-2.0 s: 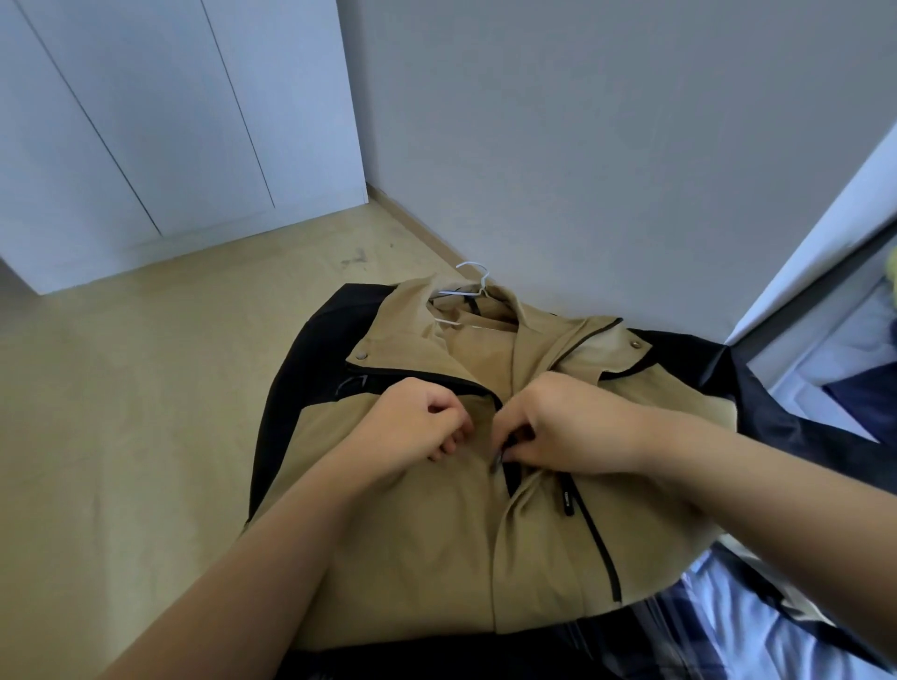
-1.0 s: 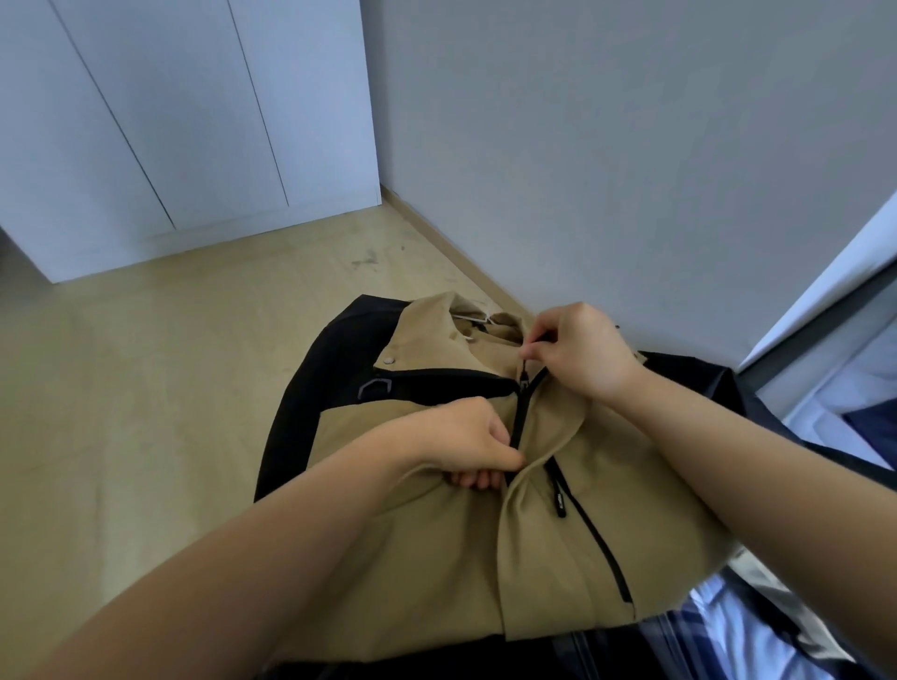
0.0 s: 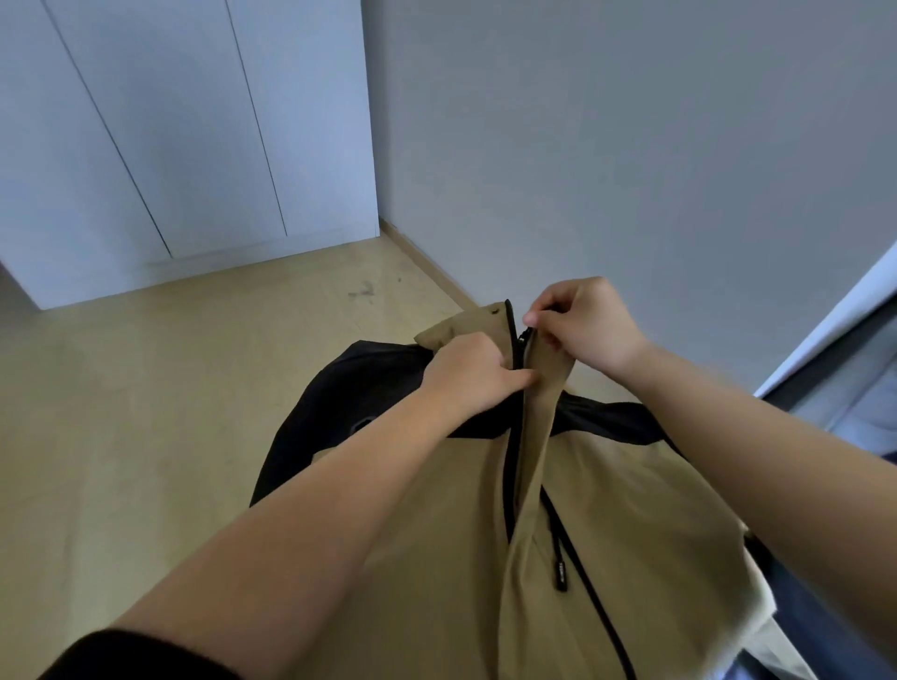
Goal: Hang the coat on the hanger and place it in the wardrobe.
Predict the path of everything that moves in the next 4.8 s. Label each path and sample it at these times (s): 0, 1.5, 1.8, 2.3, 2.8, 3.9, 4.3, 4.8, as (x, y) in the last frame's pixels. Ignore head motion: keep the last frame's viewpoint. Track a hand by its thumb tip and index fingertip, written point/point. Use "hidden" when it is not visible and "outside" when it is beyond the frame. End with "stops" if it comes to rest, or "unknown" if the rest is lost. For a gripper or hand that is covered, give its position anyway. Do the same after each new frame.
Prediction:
tan and black coat: (512, 512) (509, 489) (511, 416) (484, 118) (453, 134) (433, 230) (422, 187) outside
white wire hanger: hidden (510, 292) (503, 182) outside outside (463, 8) (438, 47) outside
left hand: (537, 370)/(497, 394) (478, 373)/(468, 382) (465, 280)/(472, 274) outside outside (363, 3)/(356, 33) (380, 59)/(375, 76) outside
right hand: (528, 317)/(532, 325) (570, 320)/(573, 336) (558, 207)/(572, 229) outside outside (475, 41)/(504, 83) (449, 71)/(465, 96) outside

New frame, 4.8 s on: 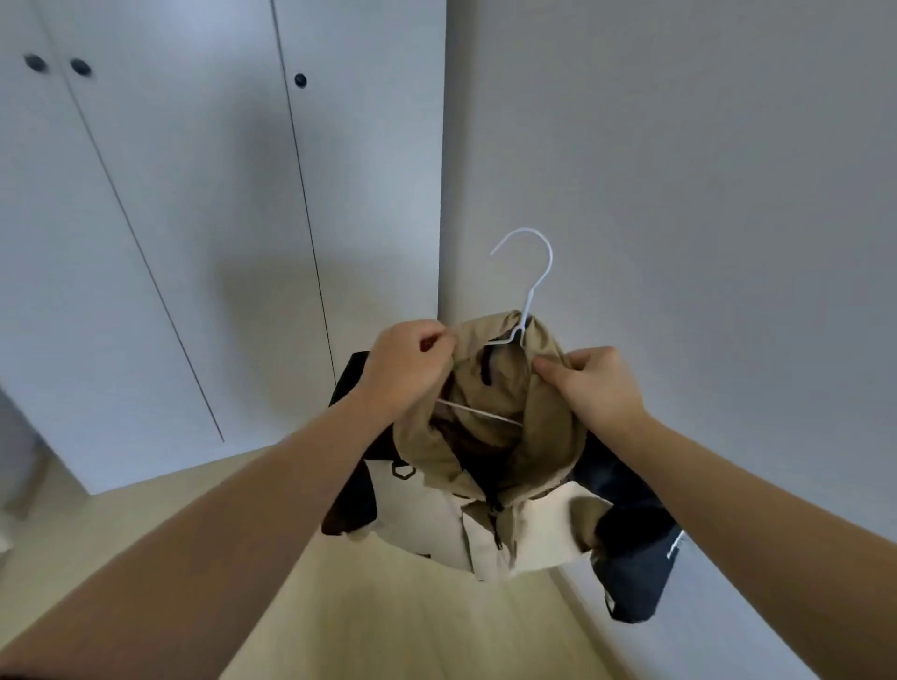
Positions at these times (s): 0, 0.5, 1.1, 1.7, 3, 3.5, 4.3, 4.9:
tan and black coat: (498, 484) (412, 346) (241, 323) (241, 293) (176, 290) (35, 306) outside (16, 260)
white wire hanger: (520, 328) outside (160, 35) (126, 126) outside outside outside outside
white wardrobe door: (84, 273) (84, 273) (84, 273) (84, 273) outside outside outside outside
left hand: (450, 331)/(460, 349) (283, 8)/(249, 25) (100, 58)/(79, 44) (6, 81)/(9, 69) outside outside outside outside
right hand: (533, 356)/(548, 388) outside (188, 56)/(210, 91) (141, 131)/(173, 149) (28, 115)/(23, 119) outside outside outside

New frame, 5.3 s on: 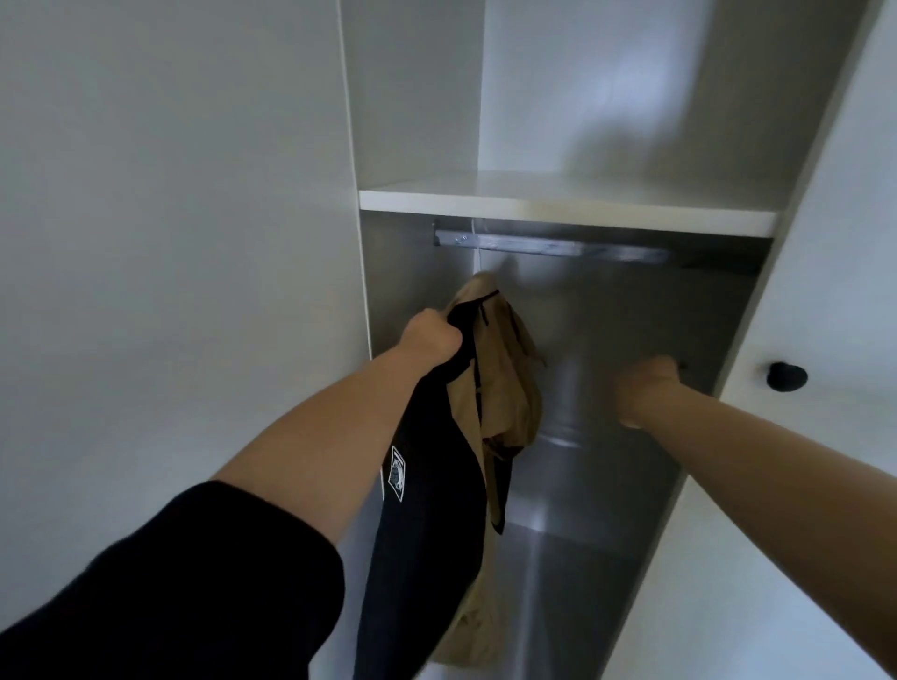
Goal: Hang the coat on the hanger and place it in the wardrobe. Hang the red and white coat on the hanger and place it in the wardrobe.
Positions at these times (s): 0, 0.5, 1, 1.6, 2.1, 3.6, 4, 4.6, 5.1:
tan and black coat: (448, 463) (460, 462) (461, 439) (461, 439) (461, 439) (461, 439) (461, 439) hidden hidden
white wardrobe door: (827, 379) (827, 379) outside outside hidden hidden hidden hidden hidden
left hand: (449, 332)/(449, 347) (449, 340)/(443, 335) (534, 497)/(555, 487) outside outside unknown
right hand: (629, 396)/(629, 383) (667, 423)/(667, 410) (717, 469)/(703, 451) outside unknown

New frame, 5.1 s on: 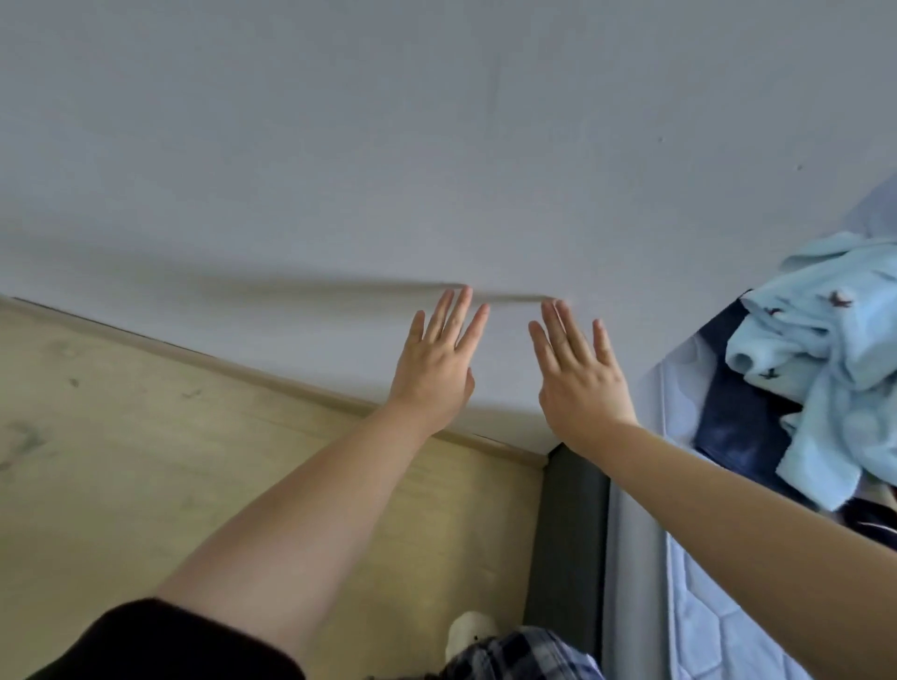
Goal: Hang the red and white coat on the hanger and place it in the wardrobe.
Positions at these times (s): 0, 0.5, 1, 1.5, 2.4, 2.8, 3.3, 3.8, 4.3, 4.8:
red and white jacket: hidden outside outside outside outside outside outside outside (890, 660) outside
left hand: (461, 365)/(479, 300) (571, 435)/(589, 375) (728, 548)/(727, 490) (729, 545)/(726, 495) (745, 535)/(749, 526) (717, 551)/(737, 544) (673, 532)/(658, 514) (673, 524)/(690, 529) (684, 489)/(678, 494) (705, 531)/(720, 493)
right hand: (552, 377)/(540, 317) (654, 441)/(662, 385) (791, 558)/(810, 508) (859, 540)/(878, 516) (735, 595)/(739, 588) (848, 610)/(844, 573) (766, 582)/(752, 542) (803, 552)/(791, 551) (770, 613)/(800, 559) (872, 571)/(840, 554)

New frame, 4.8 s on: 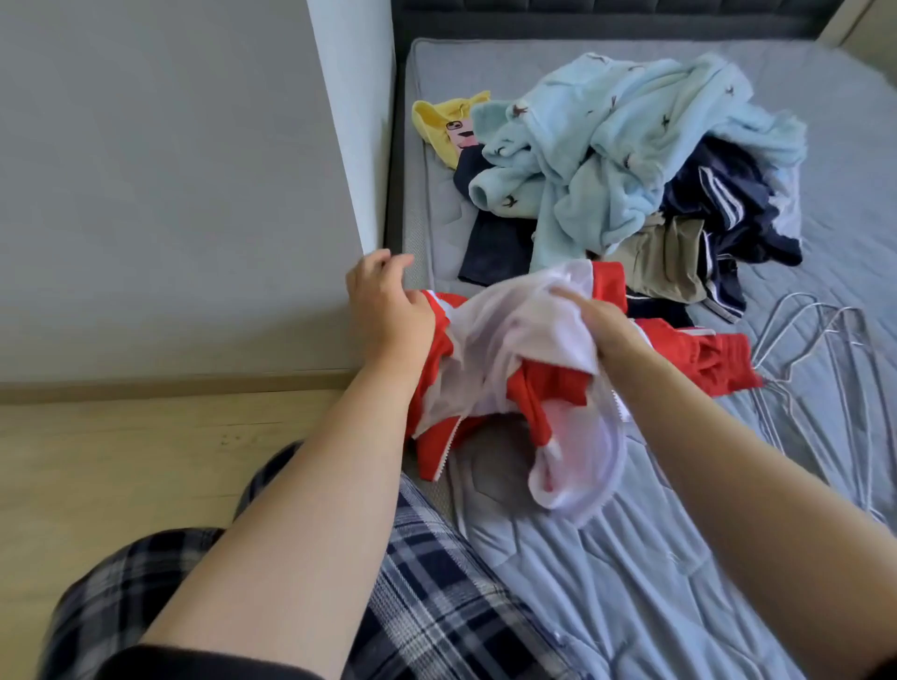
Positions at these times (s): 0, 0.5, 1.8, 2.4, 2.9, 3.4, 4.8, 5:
red and white jacket: (533, 365) (510, 353) (342, 362) outside hidden hidden hidden hidden
left hand: (396, 294)/(405, 261) (445, 375)/(426, 361) (250, 274)/(258, 271) unknown
right hand: (551, 287)/(547, 296) (530, 357)/(503, 320) (199, 144)/(195, 161) unknown

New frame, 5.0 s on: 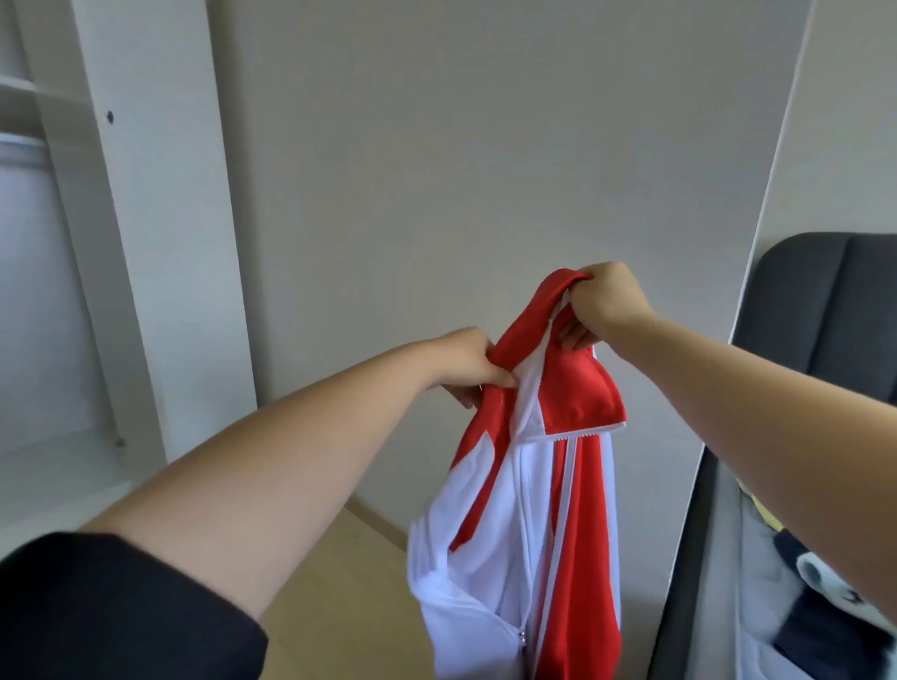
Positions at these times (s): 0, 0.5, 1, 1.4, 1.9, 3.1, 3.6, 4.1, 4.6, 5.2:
red and white jacket: (526, 491) (489, 479) (483, 493) (521, 460) (641, 288) outside outside outside outside outside
left hand: (507, 383)/(505, 386) (425, 312)/(435, 337) (419, 352)/(422, 350) (449, 275)/(430, 277) outside (711, 551)/(697, 550) outside outside outside outside
right hand: (590, 311)/(557, 320) (616, 327)/(624, 339) (555, 371)/(554, 362) (609, 270)/(626, 281) outside outside outside outside outside outside

